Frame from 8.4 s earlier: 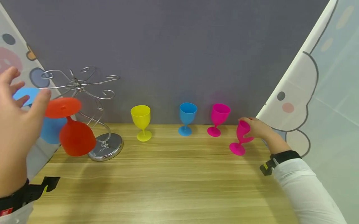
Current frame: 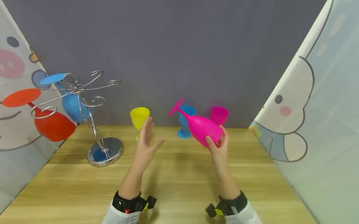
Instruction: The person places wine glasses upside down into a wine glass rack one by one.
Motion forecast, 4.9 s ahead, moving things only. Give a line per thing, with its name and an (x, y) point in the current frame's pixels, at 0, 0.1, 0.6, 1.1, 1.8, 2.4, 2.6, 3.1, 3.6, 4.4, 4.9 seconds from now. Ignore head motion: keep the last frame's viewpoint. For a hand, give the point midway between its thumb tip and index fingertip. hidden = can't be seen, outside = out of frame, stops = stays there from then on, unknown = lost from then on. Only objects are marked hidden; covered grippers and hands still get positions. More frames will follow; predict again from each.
pink plastic wine glass: (200, 128) (199, 128) (188, 135) (181, 140) (179, 142) (178, 143) (178, 143) (177, 143) (177, 143) (172, 141) (148, 131)
left hand: (154, 129) (158, 130) (168, 136) (173, 138) (176, 139) (176, 139) (176, 139) (177, 139) (177, 140) (171, 138) (145, 128)
right hand: (214, 133) (213, 133) (202, 139) (194, 144) (191, 145) (188, 145) (189, 144) (189, 145) (189, 145) (193, 141) (200, 128)

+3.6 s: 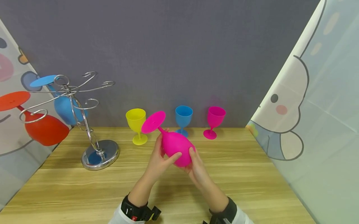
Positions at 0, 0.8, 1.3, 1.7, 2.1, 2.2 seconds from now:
pink plastic wine glass: (174, 145) (169, 143) (144, 134) (129, 130) (108, 125) (106, 125)
left hand: (174, 142) (168, 140) (141, 131) (124, 127) (107, 121) (103, 121)
right hand: (187, 147) (190, 143) (197, 129) (204, 113) (212, 105) (214, 104)

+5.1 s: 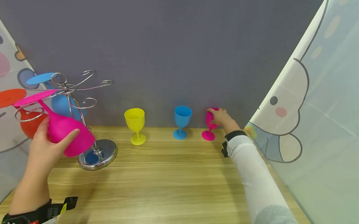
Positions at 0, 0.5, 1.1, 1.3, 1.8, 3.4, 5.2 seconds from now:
pink plastic wine glass: (65, 131) (59, 132) (54, 136) (56, 136) (56, 138) (53, 140) (52, 143)
left hand: (55, 124) (49, 126) (45, 132) (47, 133) (50, 135) (40, 133) (28, 80)

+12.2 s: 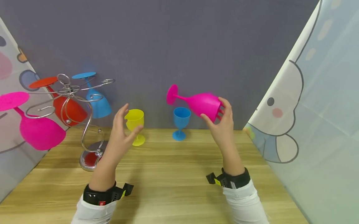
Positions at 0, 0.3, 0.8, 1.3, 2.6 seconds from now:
pink plastic wine glass: (200, 105) (189, 116) (173, 130) (161, 137) (159, 140)
left hand: (132, 114) (141, 125) (152, 131) (158, 134) (157, 138)
right hand: (212, 106) (202, 120) (186, 133) (174, 138) (171, 140)

